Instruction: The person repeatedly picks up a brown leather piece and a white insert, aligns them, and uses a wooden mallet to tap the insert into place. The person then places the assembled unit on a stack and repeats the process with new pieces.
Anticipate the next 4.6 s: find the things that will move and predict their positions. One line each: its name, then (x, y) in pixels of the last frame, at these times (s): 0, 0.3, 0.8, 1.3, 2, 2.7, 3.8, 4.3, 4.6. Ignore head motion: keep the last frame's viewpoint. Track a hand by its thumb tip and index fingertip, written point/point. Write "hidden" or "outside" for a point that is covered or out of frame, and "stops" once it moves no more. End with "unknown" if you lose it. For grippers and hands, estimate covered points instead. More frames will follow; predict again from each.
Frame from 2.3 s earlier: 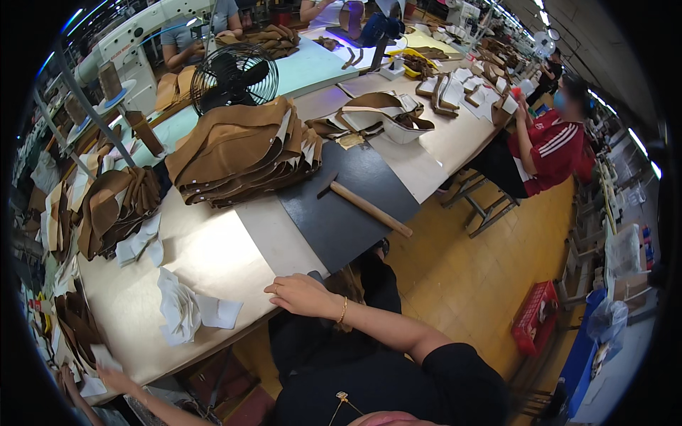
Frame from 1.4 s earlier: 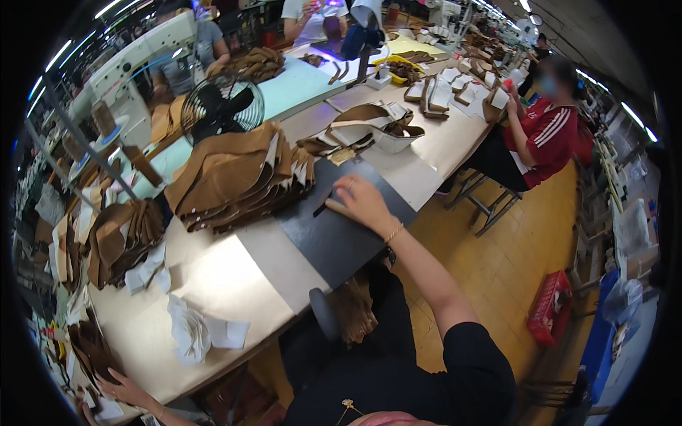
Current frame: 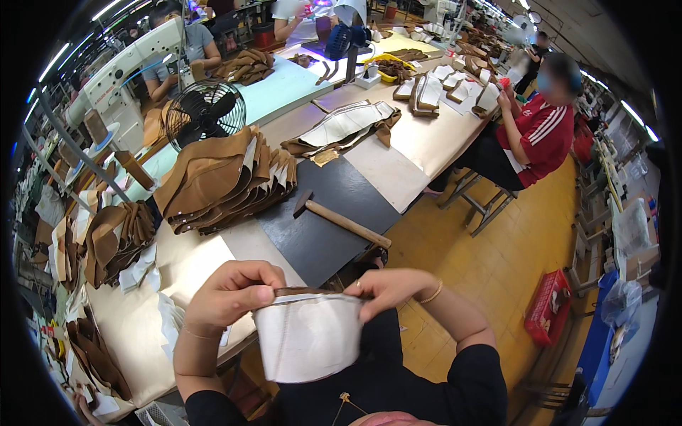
wooden-handled hammer: (339, 220) (339, 220) (339, 220) (339, 220) (342, 192) (385, 225) (377, 223) (370, 227) (367, 228)
brown leather piece with white lining: (309, 334) (281, 294) (329, 280) (307, 261) (302, 261) (324, 252) (318, 251) stops
left hand: (270, 292)/(278, 296) (212, 260)/(215, 263) (251, 292)/(241, 296) (241, 259)/(241, 255) (318, 240)/(315, 229) (357, 221)/(357, 216) (349, 226)/(348, 224) (343, 230)/(341, 226) (339, 232)/(338, 226)
right hand: (359, 317)/(348, 312) (366, 279)/(365, 278) (423, 235)/(406, 240) (384, 230)/(385, 235) (346, 201)/(349, 192) (387, 229)/(386, 216) (377, 228)/(374, 211) (370, 233)/(368, 216) (366, 236)/(364, 219)

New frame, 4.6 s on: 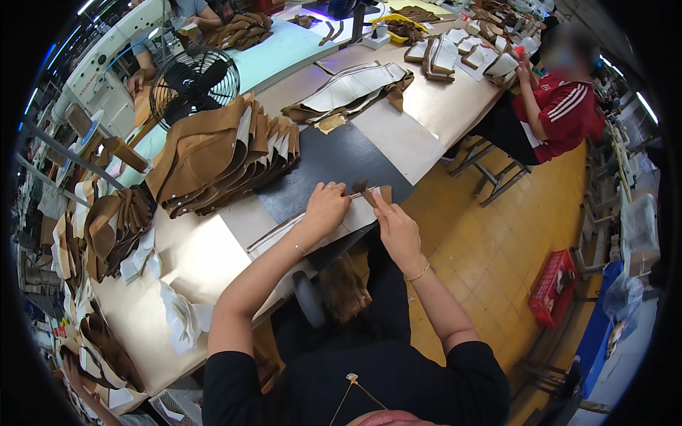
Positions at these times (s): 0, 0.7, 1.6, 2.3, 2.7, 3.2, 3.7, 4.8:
wooden-handled hammer: (378, 207) (365, 207) (378, 202) (370, 206) (370, 208) (366, 210) (357, 214) (343, 211)
brown leather piece with white lining: (325, 226) (325, 226) (348, 215) (347, 218) (347, 220) (347, 219) (345, 222) (342, 223)
left hand: (346, 207)/(346, 200) (337, 215)/(337, 208) (352, 201)/(350, 197) (342, 207)/(344, 205) (337, 208)/(336, 203) (339, 209)/(337, 206) (332, 216)/(334, 212) (320, 227)/(319, 221)
right hand: (376, 213)/(375, 194) (367, 215)/(363, 196) (379, 202)/(375, 186) (374, 206)/(370, 189) (372, 211)/(368, 192) (369, 212)/(364, 194) (361, 214)/(355, 196) (349, 219)/(343, 198)

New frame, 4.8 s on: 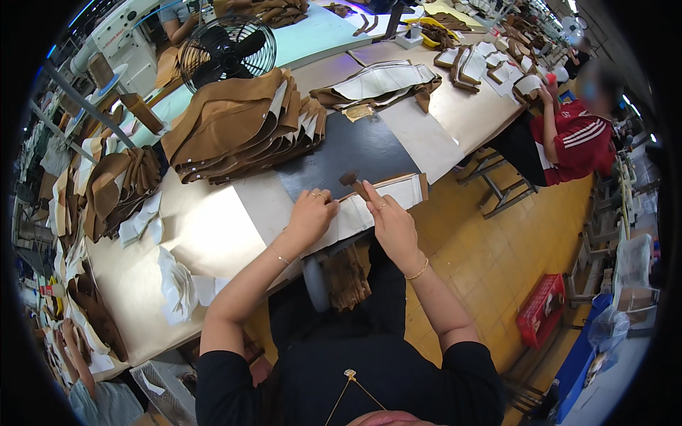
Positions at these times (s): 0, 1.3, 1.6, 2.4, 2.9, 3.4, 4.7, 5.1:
wooden-handled hammer: (369, 197) (374, 207) (367, 211) (357, 219) (345, 219) (343, 218) (377, 145) (368, 146)
brown leather piece with white lining: (357, 211) (372, 206) stops
white insert piece: (211, 290) (211, 290) (211, 290) (211, 290) (211, 290) (211, 290) (193, 267) (204, 227)
left hand: (335, 211)/(334, 206) (341, 205)/(342, 200) (336, 210)/(337, 205) (318, 224)/(319, 216) (315, 231)/(312, 227) (311, 235)/(307, 233) (202, 282)/(202, 274) (223, 248)/(213, 230)
right hand: (368, 206)/(364, 185) (374, 211)/(371, 191) (368, 216)/(366, 197) (358, 224)/(352, 203) (345, 229)/(337, 207) (345, 228)/(335, 207) (335, 172)/(329, 160) (303, 250)/(293, 239)

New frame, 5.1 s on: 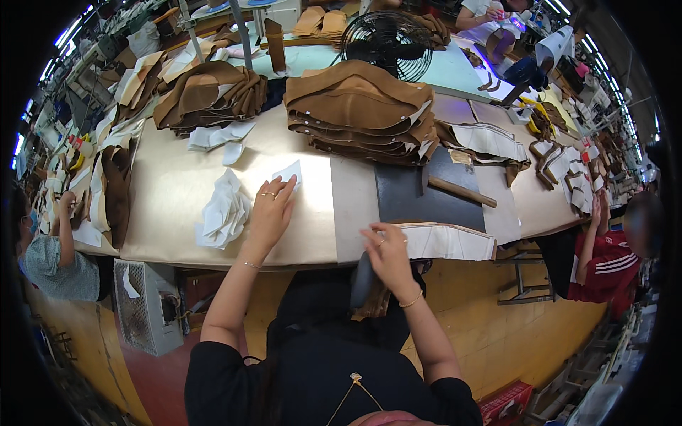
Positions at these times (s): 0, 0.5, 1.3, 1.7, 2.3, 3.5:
brown leather piece with white lining: (437, 241) (437, 241) (437, 241) (437, 241) (437, 241) (426, 227)
white insert piece: (130, 283) hidden hidden hidden (417, 265) (458, 276)
left hand: (292, 204)/(294, 184) (131, 234)/(123, 234) (156, 222)/(151, 223) (120, 224)/(121, 222) (393, 253)/(404, 240) (412, 239)/(416, 234)
right hand: (367, 245)/(364, 231) (328, 264)/(329, 255) (331, 263)/(332, 254) (328, 261)/(328, 252) (403, 269)/(406, 258) (446, 266)/(448, 265)

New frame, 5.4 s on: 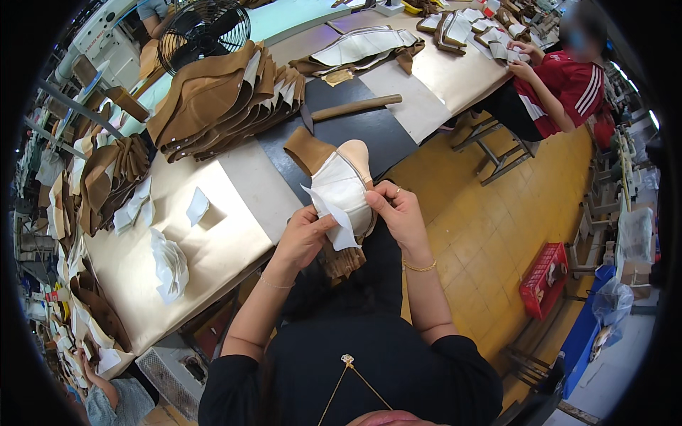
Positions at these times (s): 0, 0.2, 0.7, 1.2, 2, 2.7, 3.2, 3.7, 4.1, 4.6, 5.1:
brown leather piece with white lining: (339, 183) (341, 179) (340, 175) (343, 176) (349, 231) (359, 238) (361, 235) (370, 229) (374, 187) (297, 223) (298, 228)
white insert piece: (332, 216) (337, 211) (342, 210) (343, 218) (332, 245) (341, 245) (349, 236) (360, 221) (367, 167) hidden hidden
left hand: (333, 213)/(342, 204) (338, 212)/(339, 205) (351, 205)/(348, 192) (352, 213)/(349, 193) (335, 250)/(336, 226) (338, 250)/(333, 230) (341, 239)/(333, 232) (353, 229)/(351, 215) (341, 167)/(348, 158) (282, 255)/(287, 224) (288, 258)/(284, 225)
right hand: (365, 194)/(365, 201) (365, 200)/(366, 207) (367, 196)/(369, 205) (375, 198)/(387, 187) (340, 172)/(346, 184) (340, 214)/(353, 214) (357, 225)/(364, 210) (375, 208)/(382, 196) (401, 149)/(397, 141) (350, 232)/(319, 221) (344, 244)/(316, 228)

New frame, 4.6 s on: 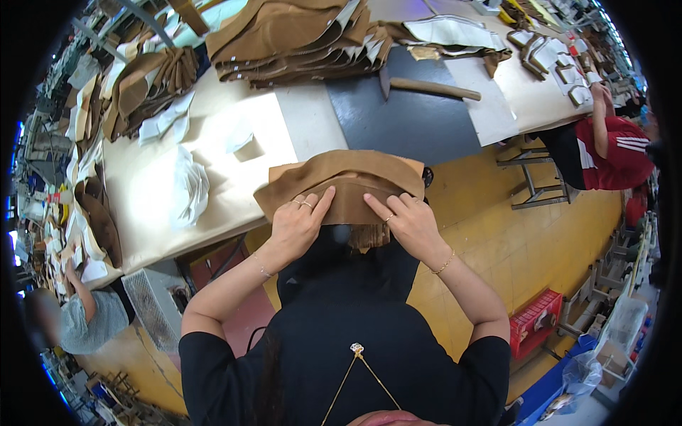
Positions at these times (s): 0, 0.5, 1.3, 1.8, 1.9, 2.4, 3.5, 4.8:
wooden-handled hammer: (428, 87) (428, 87) (428, 87) (412, 112) (409, 125) (398, 185) (397, 226) (410, 183)
left hand: (314, 213)/(331, 184) (318, 218)/(326, 184) (354, 226)/(322, 189) (356, 225)/(324, 187) (356, 225)/(323, 188) (357, 222)/(324, 187) (359, 228)/(326, 188) (365, 227)/(327, 191)
right hand: (392, 213)/(367, 192) (380, 222)/(359, 197) (391, 183)/(378, 161) (398, 104)/(402, 95) (400, 119)/(400, 109) (379, 187)/(373, 165) (376, 225)/(362, 197) (398, 181)/(392, 159)

